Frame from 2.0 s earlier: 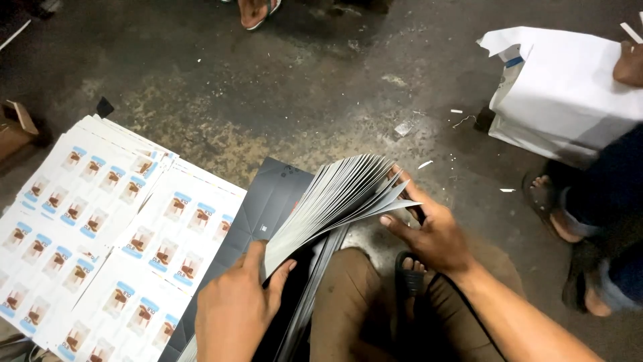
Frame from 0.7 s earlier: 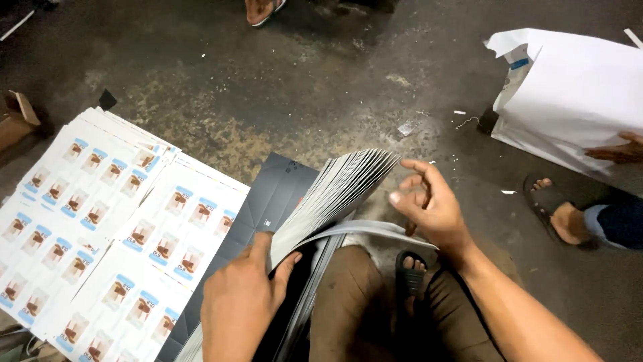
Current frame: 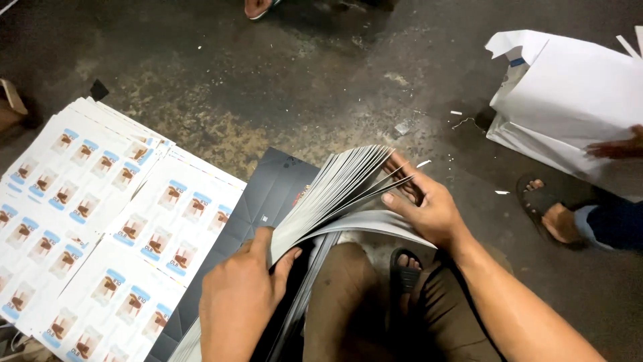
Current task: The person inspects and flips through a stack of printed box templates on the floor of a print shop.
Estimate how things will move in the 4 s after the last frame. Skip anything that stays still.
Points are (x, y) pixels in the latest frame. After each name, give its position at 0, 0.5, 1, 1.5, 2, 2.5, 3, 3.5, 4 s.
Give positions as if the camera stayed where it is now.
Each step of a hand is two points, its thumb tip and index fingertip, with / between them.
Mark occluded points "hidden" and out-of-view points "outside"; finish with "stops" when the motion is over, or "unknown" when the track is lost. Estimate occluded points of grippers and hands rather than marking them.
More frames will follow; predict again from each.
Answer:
right hand: (386, 201)/(394, 155) (391, 189)/(396, 155) (385, 196)/(399, 151) (386, 197)/(401, 152) (387, 198)/(399, 153) (391, 200)/(399, 160) (393, 199)/(400, 160) (415, 170)/(406, 176) (374, 211)/(386, 141)

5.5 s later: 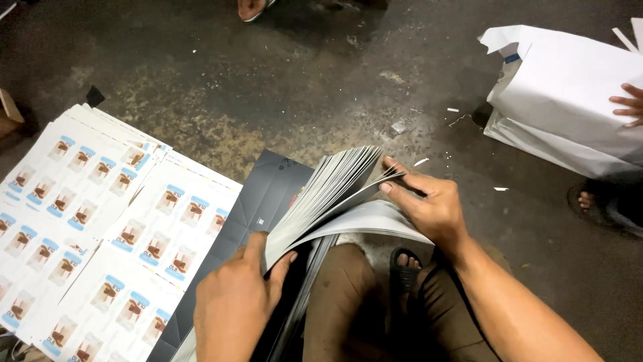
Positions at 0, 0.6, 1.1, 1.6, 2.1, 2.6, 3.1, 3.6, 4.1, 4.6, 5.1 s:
right hand: (388, 191)/(388, 173) (389, 199)/(392, 175) (390, 202)/(391, 178) (382, 195)/(383, 192) (366, 196)/(399, 126) (374, 185)/(381, 148) (377, 184)/(381, 149) (378, 197)/(383, 154) (372, 187)/(377, 152) (364, 192)/(384, 138) (372, 184)/(374, 154)

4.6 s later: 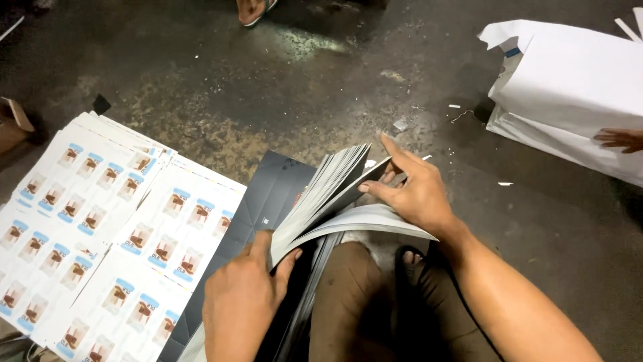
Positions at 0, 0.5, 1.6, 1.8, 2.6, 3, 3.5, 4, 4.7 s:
right hand: (365, 190)/(383, 136) (373, 181)/(373, 151) (384, 194)/(376, 163) (386, 193)/(377, 160) (381, 188)/(379, 171) (383, 188)/(381, 161) (384, 189)/(381, 166) (384, 194)/(387, 151) (395, 188)/(392, 162)

